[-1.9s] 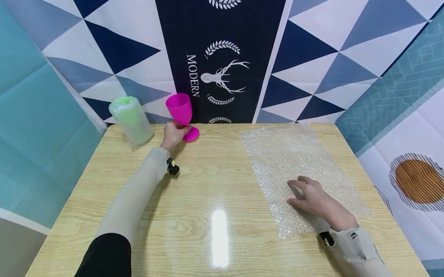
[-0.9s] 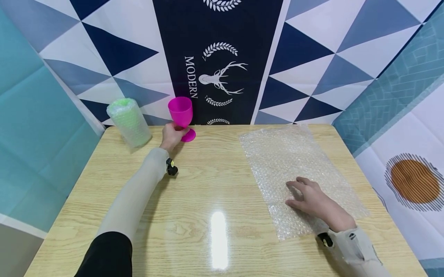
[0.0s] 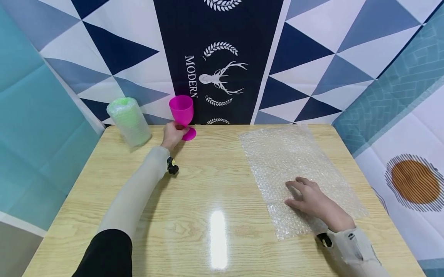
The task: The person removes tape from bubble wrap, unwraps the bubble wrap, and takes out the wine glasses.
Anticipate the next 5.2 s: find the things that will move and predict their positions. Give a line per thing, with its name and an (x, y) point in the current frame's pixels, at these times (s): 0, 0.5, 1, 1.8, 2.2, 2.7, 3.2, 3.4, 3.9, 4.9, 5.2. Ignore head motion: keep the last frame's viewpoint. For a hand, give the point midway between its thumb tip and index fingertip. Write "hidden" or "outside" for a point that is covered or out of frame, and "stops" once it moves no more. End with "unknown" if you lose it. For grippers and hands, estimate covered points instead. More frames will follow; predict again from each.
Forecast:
clear bubble wrap sheet: (296, 174) (296, 174) (296, 174) (292, 177) (288, 179) (282, 182) (274, 187) (271, 188) (266, 190) (256, 188) (252, 187)
left hand: (194, 127) (185, 129) (185, 136) (189, 148) (193, 152) (201, 156) (209, 163) (211, 164) (212, 166) (203, 172) (199, 172)
right hand: (294, 194) (294, 193) (295, 194) (293, 197) (290, 199) (289, 203) (284, 210) (283, 212) (281, 214) (291, 209) (300, 212)

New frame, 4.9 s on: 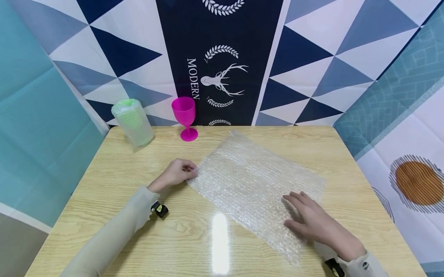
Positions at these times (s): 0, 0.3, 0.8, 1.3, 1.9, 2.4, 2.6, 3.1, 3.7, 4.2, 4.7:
clear bubble wrap sheet: (257, 189) (252, 187) (249, 182) (247, 179) (249, 179) (250, 179) (250, 179) (252, 176) stops
left hand: (204, 172) (200, 172) (198, 173) (198, 174) (199, 175) (200, 177) (200, 178) (203, 178) (205, 182) stops
right hand: (291, 209) (300, 212) (300, 202) (298, 195) (311, 204) (309, 210) (306, 205) (312, 197) (316, 193) (316, 201) (316, 193)

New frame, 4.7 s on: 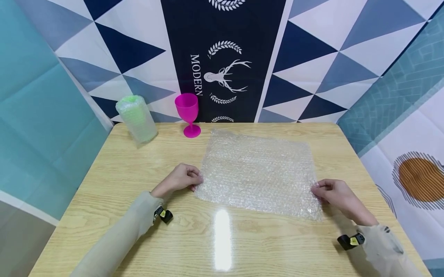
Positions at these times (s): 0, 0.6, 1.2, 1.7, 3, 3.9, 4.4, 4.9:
clear bubble wrap sheet: (258, 173) (266, 169) (277, 162) (283, 158) (298, 156) (302, 158) stops
left hand: (209, 180) (217, 173) (228, 168) (234, 166) (254, 168) (259, 171) stops
right hand: (319, 190) (325, 181) (338, 173) (344, 169) (359, 166) (364, 171) (364, 170) unknown

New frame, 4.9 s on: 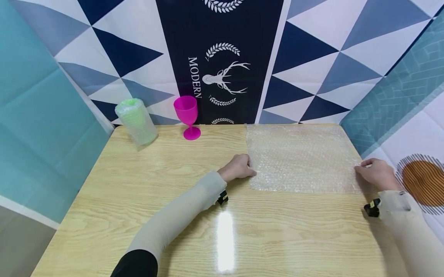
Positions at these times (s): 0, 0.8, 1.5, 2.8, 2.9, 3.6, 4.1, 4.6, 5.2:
left hand: (259, 172) (260, 171) (256, 167) (225, 173) (222, 174) (205, 172) (185, 164) (167, 155) (150, 139)

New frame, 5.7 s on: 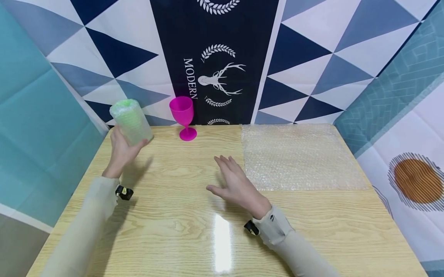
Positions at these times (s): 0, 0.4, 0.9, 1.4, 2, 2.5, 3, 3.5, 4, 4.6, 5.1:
bubble-wrapped green wine glass: (132, 122) (132, 122) (132, 122) (132, 122) (130, 123) (130, 125) (131, 129) (136, 134) (155, 144) (186, 158) (201, 168)
left hand: (138, 130) (134, 127) (135, 125) (139, 127) (137, 129) (137, 131) (138, 135) (141, 142) (162, 152) (190, 165) (206, 175)
right hand: (219, 172) (221, 174) (217, 184) (217, 189) unknown

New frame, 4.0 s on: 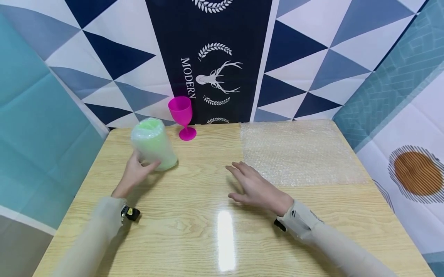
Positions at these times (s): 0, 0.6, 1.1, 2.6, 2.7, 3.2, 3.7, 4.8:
bubble-wrapped green wine glass: (154, 144) (185, 157) (200, 167) (223, 178) (223, 178) (224, 181) stops
left hand: (161, 152) (190, 164) (206, 173) (226, 186) (227, 186) (216, 182) (210, 174) (222, 180)
right hand: (235, 180) (234, 175) (236, 169) (229, 173) (229, 174) (231, 177) (234, 179) (239, 178)

